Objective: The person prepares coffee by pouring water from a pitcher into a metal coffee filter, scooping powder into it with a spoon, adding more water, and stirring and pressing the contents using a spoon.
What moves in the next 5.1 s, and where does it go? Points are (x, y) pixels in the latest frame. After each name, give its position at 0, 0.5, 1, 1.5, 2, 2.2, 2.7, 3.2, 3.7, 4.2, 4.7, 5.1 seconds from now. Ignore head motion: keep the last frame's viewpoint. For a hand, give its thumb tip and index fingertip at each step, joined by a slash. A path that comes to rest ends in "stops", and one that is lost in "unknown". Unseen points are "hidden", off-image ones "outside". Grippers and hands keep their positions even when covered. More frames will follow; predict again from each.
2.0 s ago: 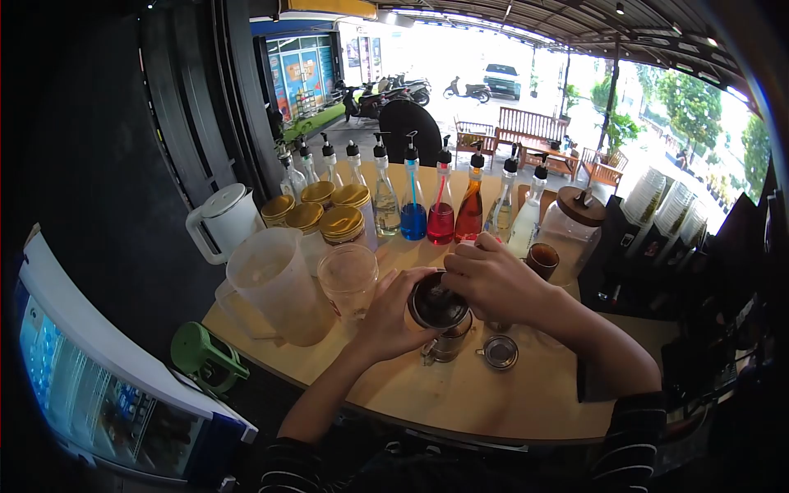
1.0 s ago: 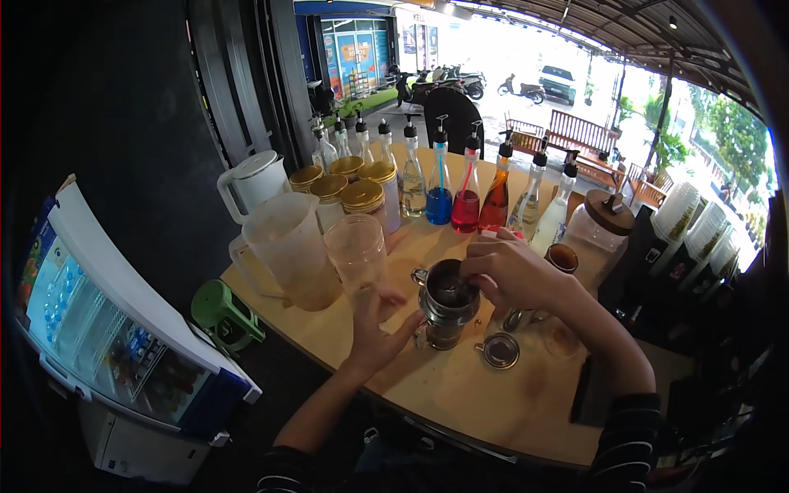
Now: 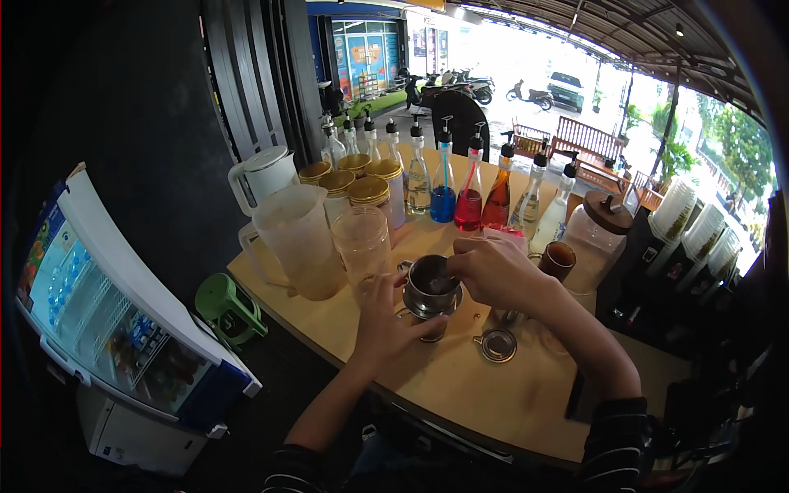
left hand: (443, 318)/(405, 275) (450, 307)/(414, 262) (444, 304)/(416, 248) (442, 304)/(416, 247) (447, 302)/(416, 250) (451, 299)/(417, 252) (453, 297)/(418, 252) (450, 298)/(416, 252) (452, 294)/(418, 250) (449, 298)/(421, 246) (444, 303)/(425, 244) (444, 304)/(425, 244)
right hand: (465, 279)/(455, 278) (464, 285)/(455, 278) (463, 277)/(455, 269) (466, 278)/(458, 267) (471, 283)/(463, 272) (468, 284)/(463, 273) (467, 296)/(461, 286) (470, 282)/(464, 272) (467, 282)/(462, 272) (474, 281)/(465, 272) (480, 276)/(468, 270) (476, 281)/(465, 275)

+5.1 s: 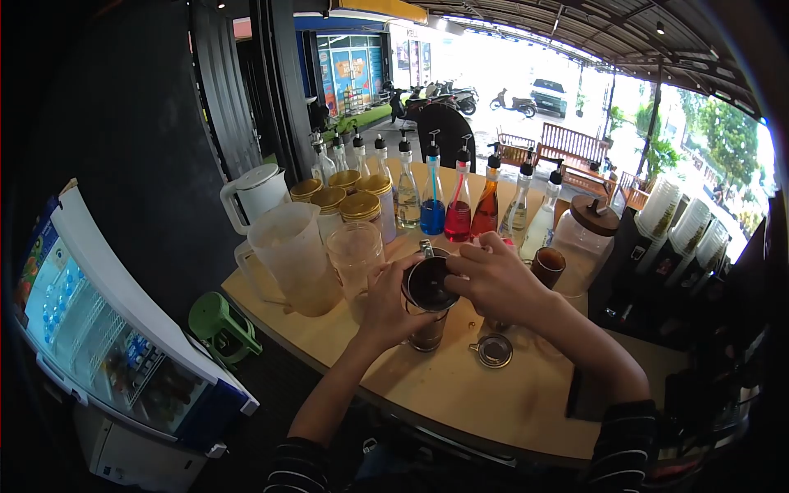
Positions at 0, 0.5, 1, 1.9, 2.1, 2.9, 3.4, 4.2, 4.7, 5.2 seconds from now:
metal spoon: (440, 287) (440, 285) (444, 282) (431, 280) (433, 281) (442, 281) (439, 278) (446, 266) (438, 278) (436, 271)
left hand: (440, 313)/(420, 257) (440, 314)/(418, 257) (440, 313)/(419, 256) (441, 312)/(406, 261) (441, 310)/(406, 261) (443, 308)/(410, 260) (439, 311)/(413, 257) (440, 317)/(416, 267) (436, 307)/(410, 261) (434, 281)/(429, 272)
right hand: (470, 289)/(460, 284) (464, 287)/(458, 284) (467, 284)/(461, 282) (461, 289)/(455, 284) (460, 294)/(456, 286) (460, 285)/(451, 275) (463, 279)/(454, 275) (471, 265)/(465, 258) (454, 273)/(451, 266) (503, 278)/(502, 268)

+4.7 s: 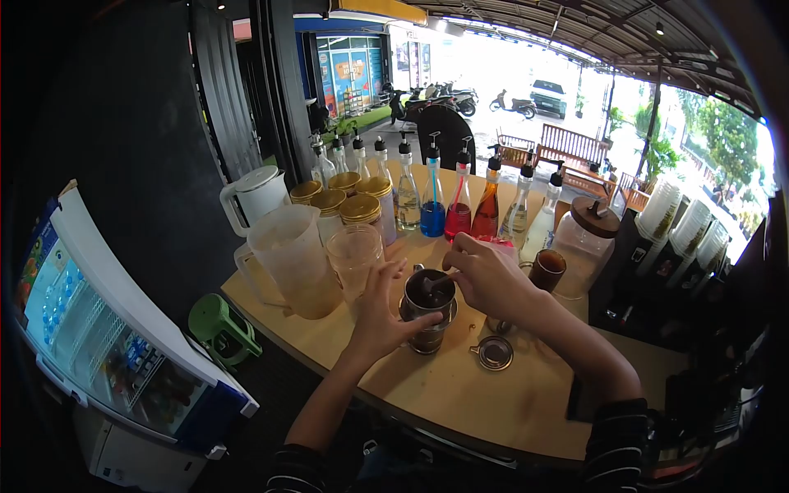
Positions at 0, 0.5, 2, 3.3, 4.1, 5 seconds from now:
metal spoon: (439, 281) (437, 274) (393, 274) (386, 265) hidden (397, 263)
small steel pitcher: (499, 324) (499, 324) (449, 244) (440, 239) (454, 236) (438, 250)
left hand: (437, 311)/(410, 265) (434, 285)/(430, 275) (392, 273)/(396, 269) (379, 262)/(383, 256) unknown
right hand: (455, 277)/(452, 269) (504, 281)/(502, 271) (465, 240)/(477, 233) (458, 234)/(469, 225) (473, 232)/(484, 226) (456, 245)/(470, 237)

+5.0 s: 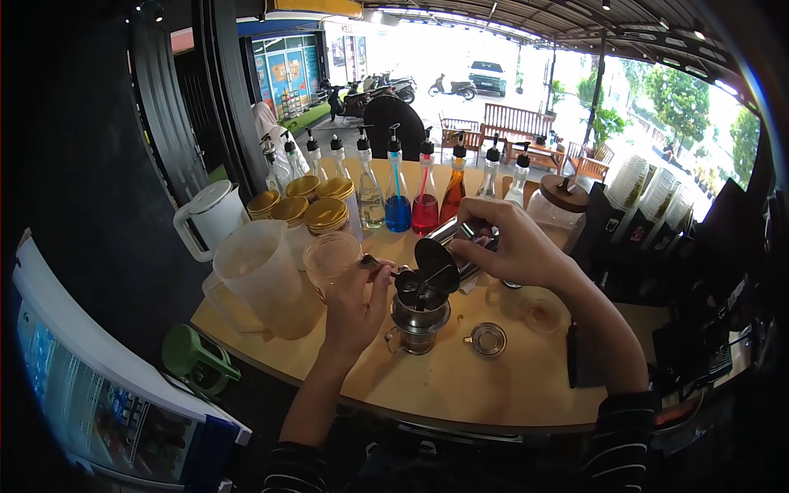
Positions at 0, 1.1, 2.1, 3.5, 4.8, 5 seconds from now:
metal coffee filter: (420, 306) (420, 306) (420, 306) (425, 289) stops
metal spoon: (390, 271) (408, 279) (454, 304) (447, 303) (439, 305) (437, 310)
small steel pitcher: (446, 255) (502, 293) (543, 294) stops
left hand: (387, 271)/(389, 266) (408, 287)/(409, 277) (444, 307)/(450, 293) (442, 316)/(409, 265) (433, 327)/(409, 267) (430, 326)/(409, 266)
right hand: (456, 245)/(468, 234) (510, 275)/(518, 279) (482, 311)/(480, 269) (461, 308)/(459, 297) (466, 323)/(448, 305) (465, 333)/(446, 319)

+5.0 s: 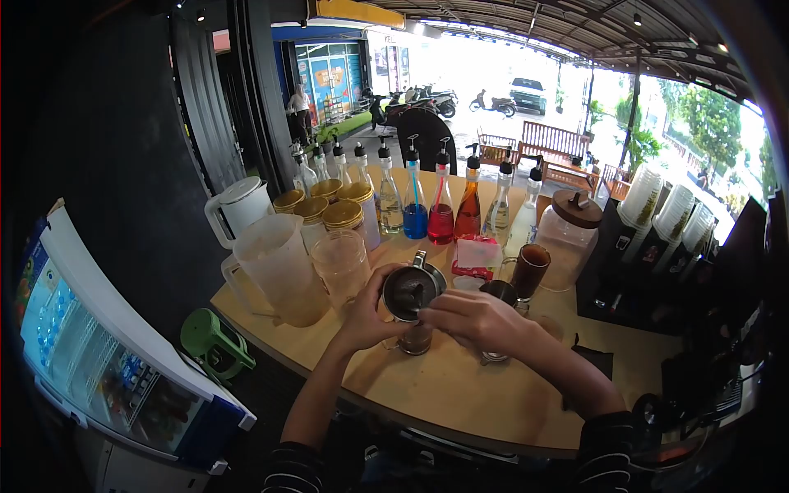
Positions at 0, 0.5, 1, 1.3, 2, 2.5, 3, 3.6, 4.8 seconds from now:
metal spoon: (417, 304) (415, 302) (427, 292) (418, 297) (420, 302) (442, 300) (444, 278) (443, 277) (455, 342)
right hand: (444, 332)/(423, 314) (444, 327)/(424, 308) (449, 314)/(434, 293) (445, 316)/(427, 298) (435, 319)/(428, 307) (438, 312)/(435, 307) (446, 278)/(443, 281) (444, 277)/(441, 281) (463, 364)/(457, 354)

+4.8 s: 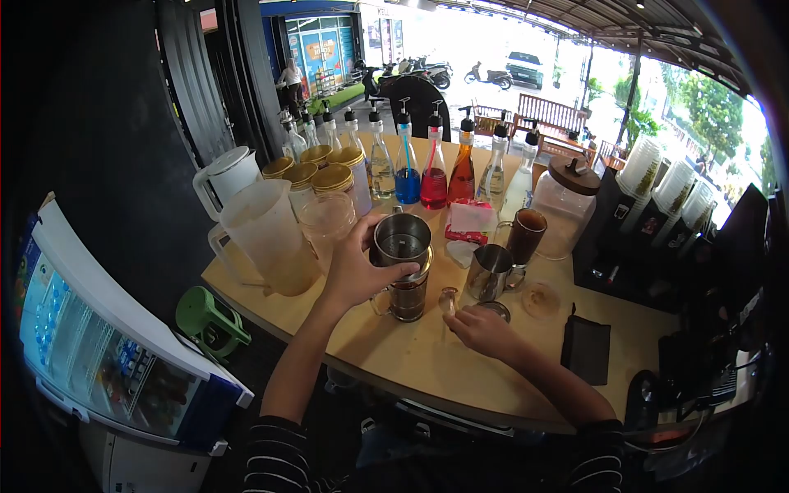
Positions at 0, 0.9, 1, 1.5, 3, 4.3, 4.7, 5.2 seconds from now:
small steel pitcher: (488, 272) (488, 272) (488, 272) (484, 238) (320, 152) (372, 159) (390, 185) (422, 192)
right hand: (458, 330)/(452, 320) (527, 273)/(526, 262) (520, 279)/(521, 272) (518, 237)/(520, 243) (415, 180)/(425, 168) (437, 190)/(448, 178) (443, 204)/(452, 190) (456, 198)/(466, 187)

